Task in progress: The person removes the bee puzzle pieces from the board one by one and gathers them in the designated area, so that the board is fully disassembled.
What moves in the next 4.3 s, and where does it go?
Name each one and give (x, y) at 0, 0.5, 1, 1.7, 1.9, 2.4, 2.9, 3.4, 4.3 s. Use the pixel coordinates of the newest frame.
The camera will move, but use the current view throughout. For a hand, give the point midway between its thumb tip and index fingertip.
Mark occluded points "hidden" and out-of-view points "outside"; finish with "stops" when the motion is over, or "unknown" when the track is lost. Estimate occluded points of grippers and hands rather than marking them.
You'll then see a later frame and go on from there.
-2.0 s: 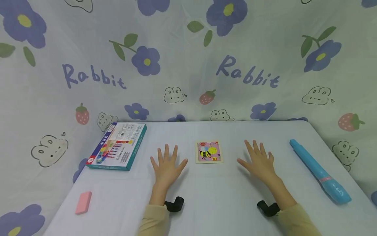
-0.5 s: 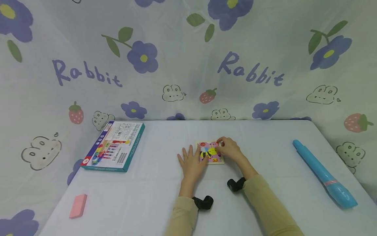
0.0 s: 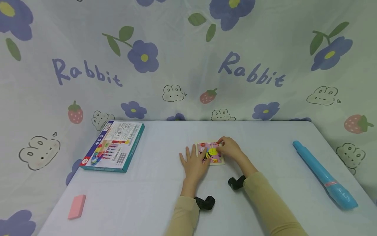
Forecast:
pink corner puzzle piece: (216, 146) (216, 146) (216, 146) (216, 146) (216, 146) (215, 145) (215, 145) (215, 144) (239, 140)
right hand: (215, 147) (215, 146) (214, 144) (216, 144) (215, 144) (216, 144) (216, 143) (215, 143) (240, 140)

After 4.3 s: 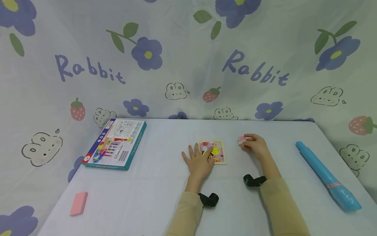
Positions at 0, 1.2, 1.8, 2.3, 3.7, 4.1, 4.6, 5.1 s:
pink corner puzzle piece: (242, 140) (258, 142) (259, 142) hidden (260, 144) stops
pink edge puzzle piece: (211, 144) (211, 144) (211, 144) (211, 144) (212, 144) (213, 144) (212, 144) (219, 141)
right hand: (242, 140) (260, 143) (261, 142) (242, 137) (212, 146) (212, 146) (212, 145) (220, 140)

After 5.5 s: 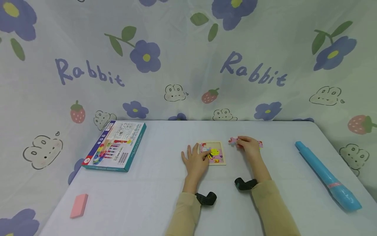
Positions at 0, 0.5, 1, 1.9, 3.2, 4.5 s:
pink edge puzzle piece: (233, 141) (248, 142) (252, 143) stops
right hand: (236, 140) (250, 142) (256, 142) (248, 140) (204, 148) (202, 144)

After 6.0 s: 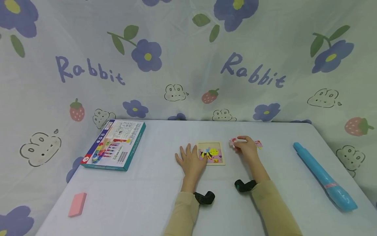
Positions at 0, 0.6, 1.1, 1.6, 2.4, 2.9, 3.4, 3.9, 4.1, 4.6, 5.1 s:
pink puzzle piece with red spot: (234, 141) (242, 143) stops
yellow bee face puzzle piece: (217, 152) (217, 152) (217, 152) (217, 152) (217, 152) (217, 152) (217, 152) (219, 149) (226, 145) (247, 143) (260, 147)
right hand: (234, 141) (242, 143) (244, 143) (231, 141) (216, 152) (217, 154) (217, 153) (220, 148) (226, 144) (250, 142) (264, 145)

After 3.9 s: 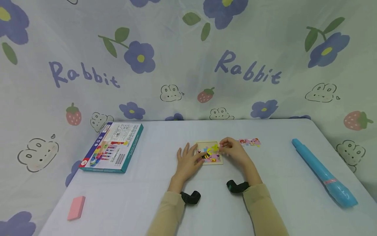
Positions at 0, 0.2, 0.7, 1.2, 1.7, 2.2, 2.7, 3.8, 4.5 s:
yellow bee face puzzle piece: (216, 148) (223, 144) (244, 142) (257, 145) (257, 148) stops
right hand: (217, 147) (223, 143) (247, 140) (261, 143) (261, 146) (259, 143) (231, 140) (204, 153) (204, 150)

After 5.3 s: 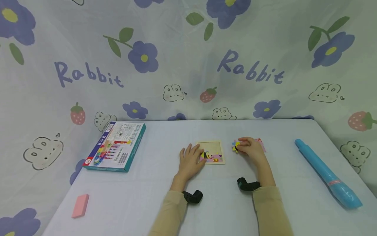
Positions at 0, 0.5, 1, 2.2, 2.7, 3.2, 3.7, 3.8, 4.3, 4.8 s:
striped bee body puzzle piece: (236, 146) (248, 149) (252, 150) stops
bee tail puzzle piece: (204, 153) (204, 153) (204, 153) (204, 153) (204, 153) (204, 153) (204, 153) (204, 153) (204, 152) (213, 146)
right hand: (235, 144) (249, 147) (255, 148) (220, 146) (206, 151) (203, 152) (201, 153) (201, 153) (204, 151) (214, 146)

